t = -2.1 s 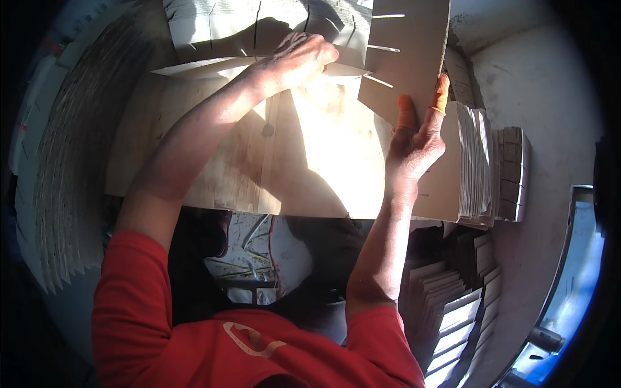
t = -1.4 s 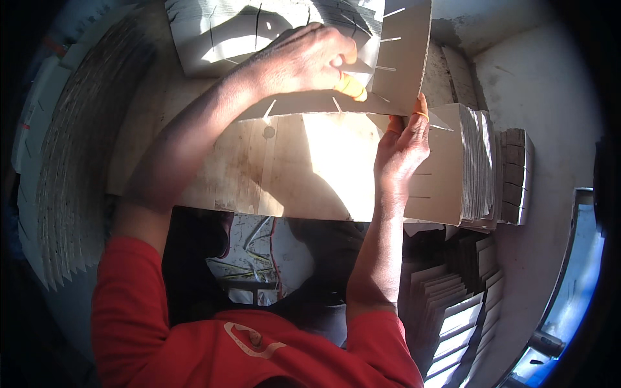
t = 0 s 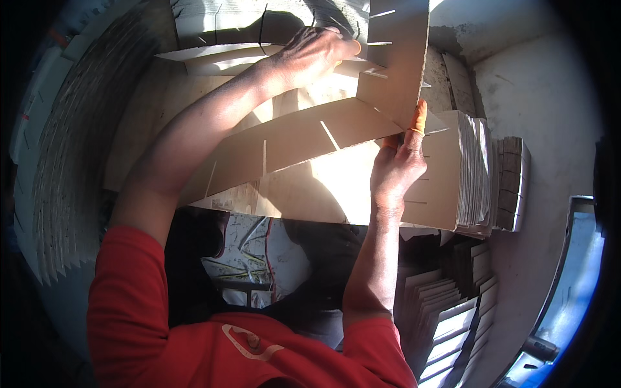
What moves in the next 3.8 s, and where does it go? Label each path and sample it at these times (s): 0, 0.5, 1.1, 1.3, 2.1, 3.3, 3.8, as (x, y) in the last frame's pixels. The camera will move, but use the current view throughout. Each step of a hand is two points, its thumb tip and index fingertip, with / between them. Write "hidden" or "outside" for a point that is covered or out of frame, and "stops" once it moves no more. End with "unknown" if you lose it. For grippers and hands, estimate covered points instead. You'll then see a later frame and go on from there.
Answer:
short slotted cardboard divider: (396, 58) (393, 57) (387, 55) (387, 59) (386, 62) (391, 72) (387, 88)
long slotted cardboard strip: (291, 142) (290, 139) (294, 147) (296, 148) (292, 148) (293, 159) (288, 167)
long slotted cardboard strip: (254, 55) (296, 86) (293, 105) (295, 106) (294, 111) (295, 118) (293, 135)
long slotted cardboard strip: hidden hidden (248, 36) (251, 36) (258, 47) (261, 55) (268, 59)
left hand: (331, 58)/(333, 56) (357, 64)/(336, 36) (317, 29)/(320, 25) (318, 30)/(321, 29) (336, 47)/(337, 47) (342, 47)/(346, 41) (346, 76)/(353, 66)
right hand: (393, 128)/(424, 101) (396, 130)/(414, 106) (390, 132)/(410, 107) (390, 131)/(416, 106) (387, 141)/(413, 109) (393, 147)/(418, 117) (380, 170)/(396, 144)

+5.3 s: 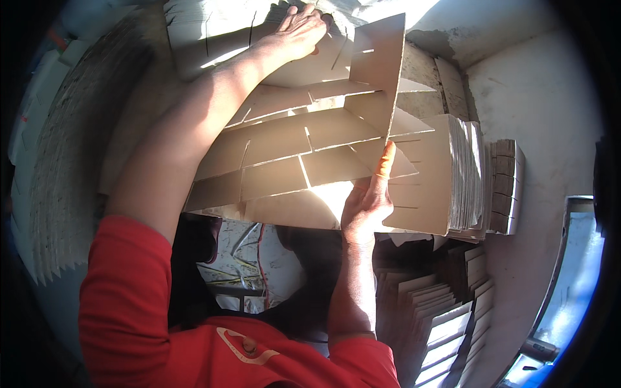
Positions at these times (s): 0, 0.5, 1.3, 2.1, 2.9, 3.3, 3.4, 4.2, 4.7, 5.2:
short slotted cardboard divider: (374, 89) (375, 90) (363, 101) (347, 117) (340, 120) (342, 125) (338, 125) (343, 127) (338, 132) (343, 186)
long slotted cardboard strip: (277, 178) (275, 179) (270, 175) (259, 198) (253, 205) (254, 210) (251, 211) (238, 202) (240, 203) (243, 199)
long slotted cardboard strip: (277, 139) (277, 138) (270, 143) (256, 144) (248, 150) (249, 154) (245, 155) (236, 138) (239, 141) (253, 145)
long slotted cardboard strip: (286, 100) (286, 100) (278, 109) (251, 128) (239, 136) (235, 143) (231, 145) (228, 111) (225, 118) (257, 131)
long slotted cardboard strip: (243, 41) (242, 37) (247, 47) (209, 92) (198, 89) (197, 94) (193, 95) (241, 70) (244, 71) (250, 88)
left hand: (315, 37)/(317, 19) (307, 38)/(309, 36) (320, 53)/(318, 53) (302, 71)/(302, 71) (288, 73)/(289, 71) (292, 77)/(291, 74) (298, 77)/(293, 77) (210, 80)/(218, 48) (198, 78)/(215, 60) (196, 103)/(207, 84)
right hand: (371, 173)/(387, 147) (370, 176)/(389, 147) (369, 181)/(385, 145) (356, 198)/(364, 162) (352, 202)/(355, 170) (350, 206)/(356, 170) (349, 205)/(351, 171) (346, 193)/(349, 161) (356, 205)/(357, 181) (433, 186)/(454, 176)

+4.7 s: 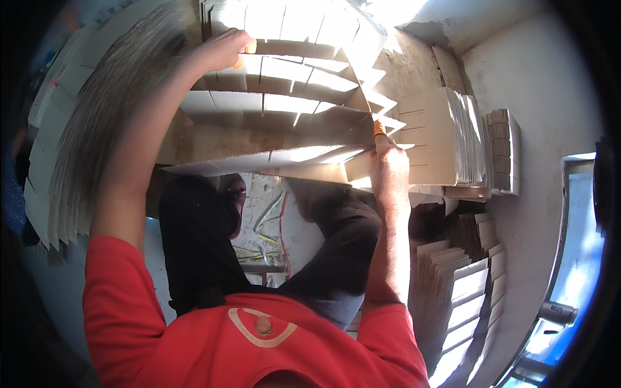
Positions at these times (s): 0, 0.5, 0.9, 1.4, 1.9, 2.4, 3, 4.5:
short slotted cardboard divider: (359, 97) (372, 125) (367, 123) (363, 125) (363, 171) stops
long slotted cardboard strip: (277, 159) (280, 153) (278, 155) (278, 155) (274, 156) (281, 152) (287, 150) (293, 147)
long slotted cardboard strip: (277, 105) (284, 106) (280, 105) (291, 117) (309, 116) (280, 104) stops
long slotted cardboard strip: (281, 71) (296, 80) (285, 83) (289, 95) (265, 81) stops
long slotted cardboard strip: (281, 48) (300, 51) (287, 64) (264, 73) (226, 75) stops
short slotted cardboard divider: (427, 134) (427, 134) (430, 134) (450, 85) (367, 93) (344, 90) (319, 101) (330, 125)
short slotted cardboard divider: hidden hidden hidden (414, 178) (414, 178) (414, 178) (414, 178) (469, 114)
left hand: (234, 57)/(250, 43) (243, 70)/(254, 54) (249, 76)/(244, 73) (260, 101)/(262, 89) (273, 128)/(274, 104) (281, 143)/(285, 138) (283, 139)/(288, 133) (255, 148)/(256, 123)
right hand: (379, 152)/(378, 132) (440, 142)/(456, 133) (449, 151)/(464, 150) (480, 107)/(495, 85) (419, 107)/(429, 67) (397, 105)/(405, 64) (355, 124)/(350, 82) (482, 138)/(483, 144)

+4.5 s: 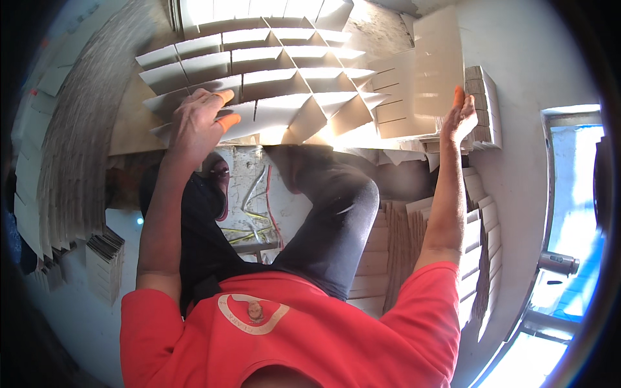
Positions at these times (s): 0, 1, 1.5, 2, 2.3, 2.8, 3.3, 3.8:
short slotted cardboard divider: (345, 83) (345, 83) (345, 83) (322, 58) (342, 73) (346, 76) stops
long slotted cardboard strip: (267, 113) (254, 116) (249, 110) (243, 112) (249, 118) (269, 110) (269, 110) (229, 125)
long slotted cardboard strip: (257, 84) (257, 84) (257, 84) (238, 81) (250, 87) (261, 83) stops
long slotted cardboard strip: (250, 59) (250, 59) (250, 59) (219, 58) (246, 60) (253, 58) stops
long slotted cardboard strip: (244, 39) (244, 39) (244, 39) (199, 43) (236, 39) (246, 38) stops
short slotted cardboard divider: (301, 85) (301, 85) (301, 85) (278, 45) (301, 80) stops
short slotted cardboard divider: (437, 66) (248, 52) (233, 66) (237, 72) (245, 84) (250, 87) (250, 87) hidden
short slotted cardboard divider: (398, 99) (398, 99) (398, 99) (398, 99) (398, 99) (398, 99) (448, 54) (220, 54)
left hand: (230, 117)/(228, 93) (225, 116)/(223, 108) (225, 112)/(225, 102) (226, 110)/(227, 100) (230, 113)/(231, 103) (229, 118)/(226, 97) (208, 121)/(203, 97) (200, 126)/(197, 117)
right hand: (454, 89)/(455, 95) (300, 68)/(311, 19) (270, 85)/(265, 44) (276, 92)/(270, 80) (274, 113)/(259, 83) (414, 111)/(432, 102) (452, 85)/(465, 87) (300, 47)/outside

